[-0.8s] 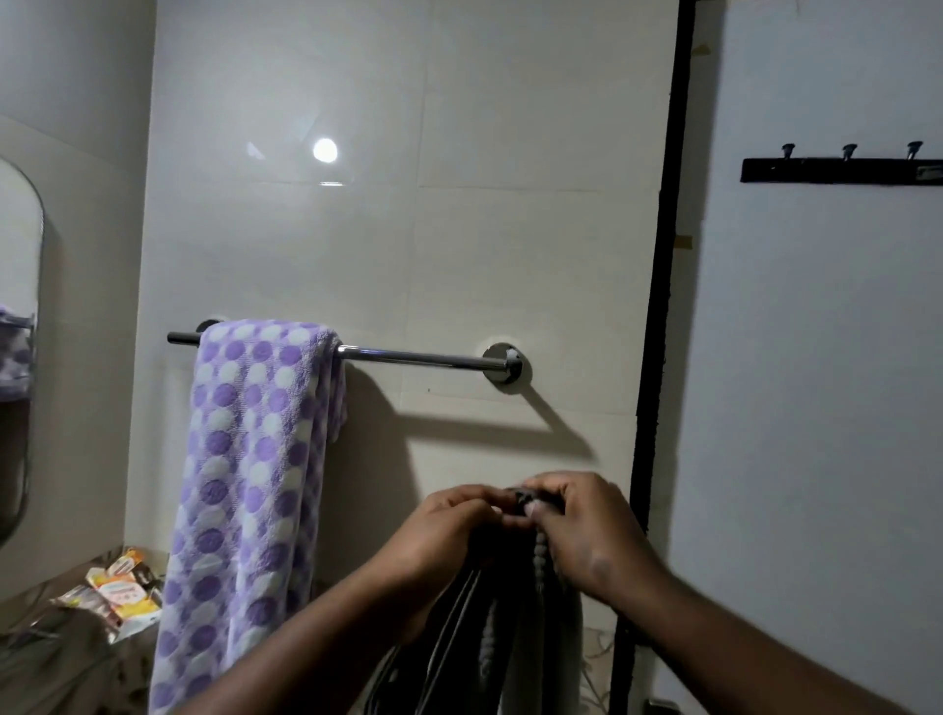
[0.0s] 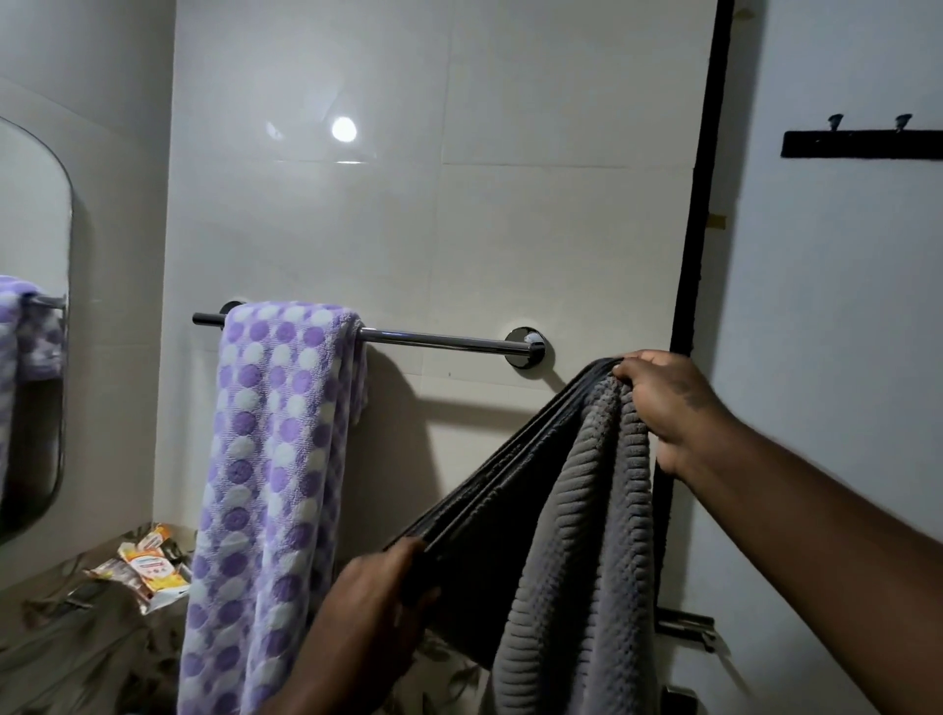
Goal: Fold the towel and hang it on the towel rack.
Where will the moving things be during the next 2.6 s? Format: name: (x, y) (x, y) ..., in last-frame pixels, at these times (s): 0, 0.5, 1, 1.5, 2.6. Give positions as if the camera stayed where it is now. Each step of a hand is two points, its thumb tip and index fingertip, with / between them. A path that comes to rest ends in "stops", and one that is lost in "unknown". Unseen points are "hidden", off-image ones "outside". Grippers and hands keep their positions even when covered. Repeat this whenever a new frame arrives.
gray ribbed towel: (548, 560) (518, 552) (494, 529) (545, 552) (450, 470)
left hand: (442, 596)/(437, 553) (423, 400)/(385, 408) (410, 358)/(396, 367) (560, 422)/(559, 439) (500, 280)/(487, 225)
right hand: (616, 370)/(606, 378) (696, 424)/(678, 422) (651, 422)/(636, 421) (573, 409)/(563, 401) (556, 279)/(574, 281)

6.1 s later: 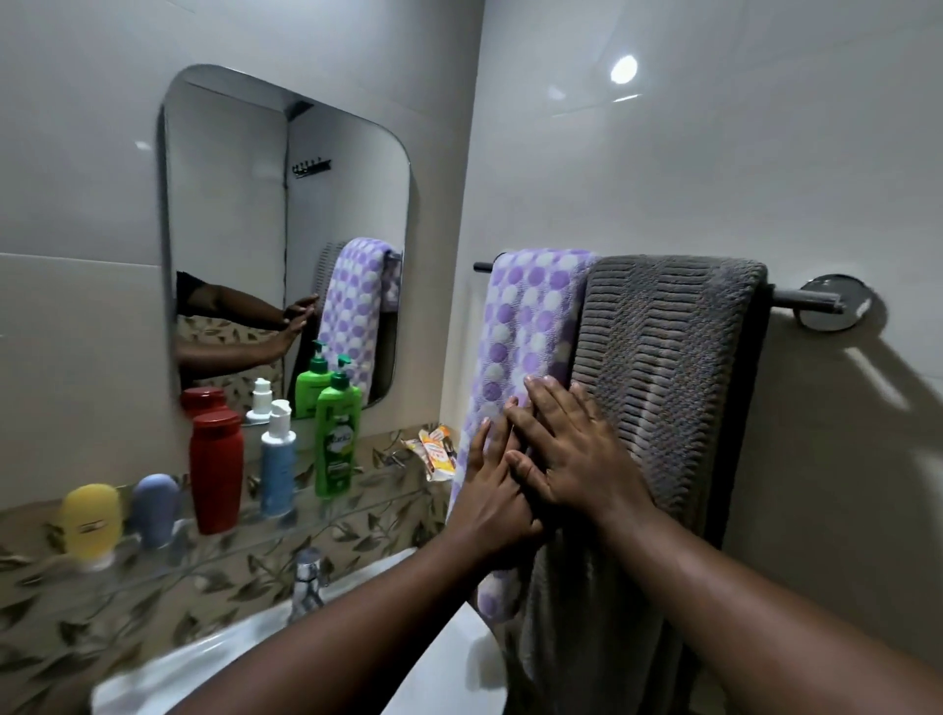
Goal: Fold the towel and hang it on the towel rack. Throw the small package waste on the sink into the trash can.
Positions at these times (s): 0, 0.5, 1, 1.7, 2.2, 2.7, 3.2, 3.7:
bunch of orange and white wrappers: (435, 453) (435, 453) (435, 453) (433, 456) (391, 523) outside outside outside

